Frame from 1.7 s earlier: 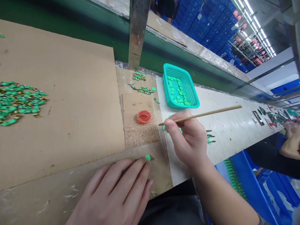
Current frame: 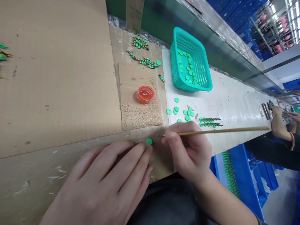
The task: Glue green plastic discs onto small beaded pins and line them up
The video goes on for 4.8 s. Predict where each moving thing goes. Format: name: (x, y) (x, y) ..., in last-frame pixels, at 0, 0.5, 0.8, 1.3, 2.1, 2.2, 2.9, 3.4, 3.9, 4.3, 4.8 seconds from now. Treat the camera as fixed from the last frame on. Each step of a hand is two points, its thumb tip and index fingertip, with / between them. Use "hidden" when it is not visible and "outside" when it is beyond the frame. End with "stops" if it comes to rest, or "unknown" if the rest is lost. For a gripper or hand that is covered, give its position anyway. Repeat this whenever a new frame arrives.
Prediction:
thin wooden glue brush: (214, 131) (182, 63) (178, 63) (215, 98) (201, 136) (200, 137) (199, 136) (227, 70) (181, 77) (208, 84) (181, 98)
left hand: (140, 176)/(149, 160) (143, 174)/(151, 158) (148, 186)/(153, 166) (142, 175)/(152, 157) (143, 177)/(150, 158) (143, 177)/(149, 160) (144, 176)/(148, 160) (145, 173)/(151, 155) (144, 172)/(149, 159) (145, 172)/(150, 158) (143, 172)/(149, 156)
right hand: (165, 134)/(165, 139) (148, 79)/(159, 100) (146, 80)/(157, 100) (161, 106)/(166, 121) (157, 140)/(161, 148) (156, 140)/(161, 149) (155, 140)/(159, 148) (163, 89)/(164, 102) (148, 86)/(150, 101) (158, 89)/(156, 103) (155, 105)/(155, 116)

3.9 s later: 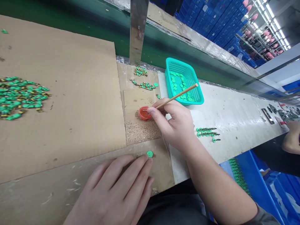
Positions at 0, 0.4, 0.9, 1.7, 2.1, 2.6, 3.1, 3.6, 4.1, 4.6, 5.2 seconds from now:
thin wooden glue brush: (172, 99) (192, 104) (175, 114) (192, 152) (192, 151) (194, 151) (192, 151) (186, 189) (188, 209) (203, 198) (211, 210)
green plastic disc: (150, 154) (150, 154) (150, 154) (150, 153) (150, 153) (151, 153) (151, 153) (149, 152) (151, 161) (148, 162) (148, 162)
left hand: (147, 183)/(151, 171) (148, 183)/(152, 170) (146, 184)/(151, 168) (147, 185)/(151, 169) (147, 184)/(151, 168) (146, 184)/(152, 169) (146, 185)/(151, 169) (148, 177)/(154, 162) (144, 174)/(153, 169) outside unknown
right hand: (147, 108)/(150, 119) (154, 110)/(154, 121) (154, 122)/(155, 131) (158, 154)/(162, 163) (157, 154)/(162, 162) (158, 154)/(163, 162) (157, 155)/(159, 161) (169, 161)/(163, 164) (170, 176)/(163, 184) (181, 178)/(177, 185) (186, 182)/(178, 190)

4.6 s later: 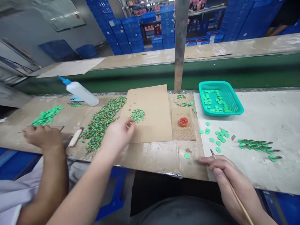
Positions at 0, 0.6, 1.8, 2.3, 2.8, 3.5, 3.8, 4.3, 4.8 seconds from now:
thin wooden glue brush: (232, 189) (238, 196) (225, 196) (219, 154) (216, 147) (217, 148) (206, 139) (203, 145) (214, 137)
green and gold beaded pin: hidden hidden (190, 175) (185, 148) (188, 151) (191, 152) stops
left hand: (137, 124)/(135, 125) (124, 103)/(120, 102) (186, 177)/(192, 178) (184, 147)/(181, 148) (187, 150)/(186, 149) (191, 154)/(190, 155) (189, 152)/(189, 152) stops
right hand: (211, 167)/(207, 171) (213, 168)/(207, 171) (191, 173)/(194, 183) (216, 153)/(214, 153) (205, 152)/(206, 161) (200, 150)/(205, 161) (191, 146)/(193, 157) (190, 151)/(192, 158) (196, 144)/(199, 155)

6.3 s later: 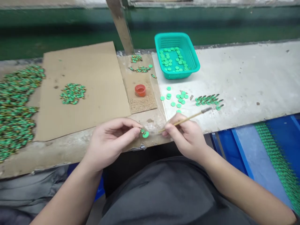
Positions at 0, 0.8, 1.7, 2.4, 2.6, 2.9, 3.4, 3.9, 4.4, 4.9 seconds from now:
thin wooden glue brush: (186, 119) (184, 127) (183, 126) (185, 126) (185, 127) (184, 126) (159, 117) (153, 113) (157, 116) (153, 112)
green plastic disc: (146, 134) (150, 174) (156, 189) (152, 210) (148, 215) (147, 152) (148, 129) (147, 129) (146, 130) hidden
green and gold beaded pin: (142, 131) (141, 171) (144, 194) (139, 218) (134, 223) (142, 153) (145, 128) hidden hidden hidden
left hand: (144, 127)/(142, 131) (140, 162)/(136, 165) (129, 181)/(127, 178) (130, 208)/(134, 218) (128, 215)/outside (137, 152)/(139, 154) (145, 128)/(144, 129) stops
right hand: (162, 124)/(167, 134) (165, 132)/(166, 140) (166, 130)/(167, 138) (166, 131)/(169, 136) (167, 132)/(170, 135) (166, 131)/(170, 135) (148, 125)/(151, 131) (142, 125)/(144, 129) (145, 126)/(148, 133) (141, 124)/(145, 131)

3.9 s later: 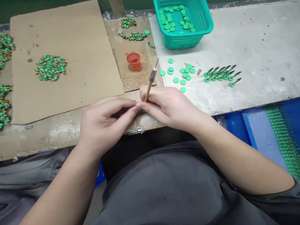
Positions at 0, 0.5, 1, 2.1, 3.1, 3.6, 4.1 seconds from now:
thin wooden glue brush: (150, 87) (155, 90) (150, 85) (267, 99) (248, 75) (248, 68) outside
green plastic disc: (143, 109) (142, 109) hidden (212, 89) (222, 82) stops
green and gold beaded pin: hidden hidden hidden (212, 86) (227, 78) stops
left hand: (140, 106)/(141, 109) (140, 106)/(140, 109) (140, 106)/(139, 109) (216, 81)/(201, 90) unknown
right hand: (135, 101)/(139, 109) (139, 102)/(144, 112) (134, 100)/(141, 111) (260, 108)/(251, 118) (230, 85)/(235, 83) (236, 76)/(237, 77) (292, 50)/(284, 61)

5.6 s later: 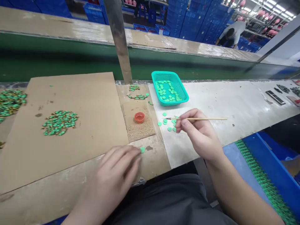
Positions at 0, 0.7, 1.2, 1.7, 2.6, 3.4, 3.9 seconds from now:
thin wooden glue brush: (195, 119) (151, 99) (152, 96) (164, 112) (171, 135) (170, 144) (170, 143)
left hand: (136, 159)/(140, 154) (134, 165)/(143, 160) (134, 167)/(144, 161) (137, 169)/(145, 158) (140, 173)/(148, 156) unknown
right hand: (178, 118)/(182, 121) (136, 107)/(144, 115) (136, 108)/(144, 117) (143, 121)/(145, 125) (144, 141)/(148, 146) (144, 148)/(148, 155) (143, 146)/(148, 153)

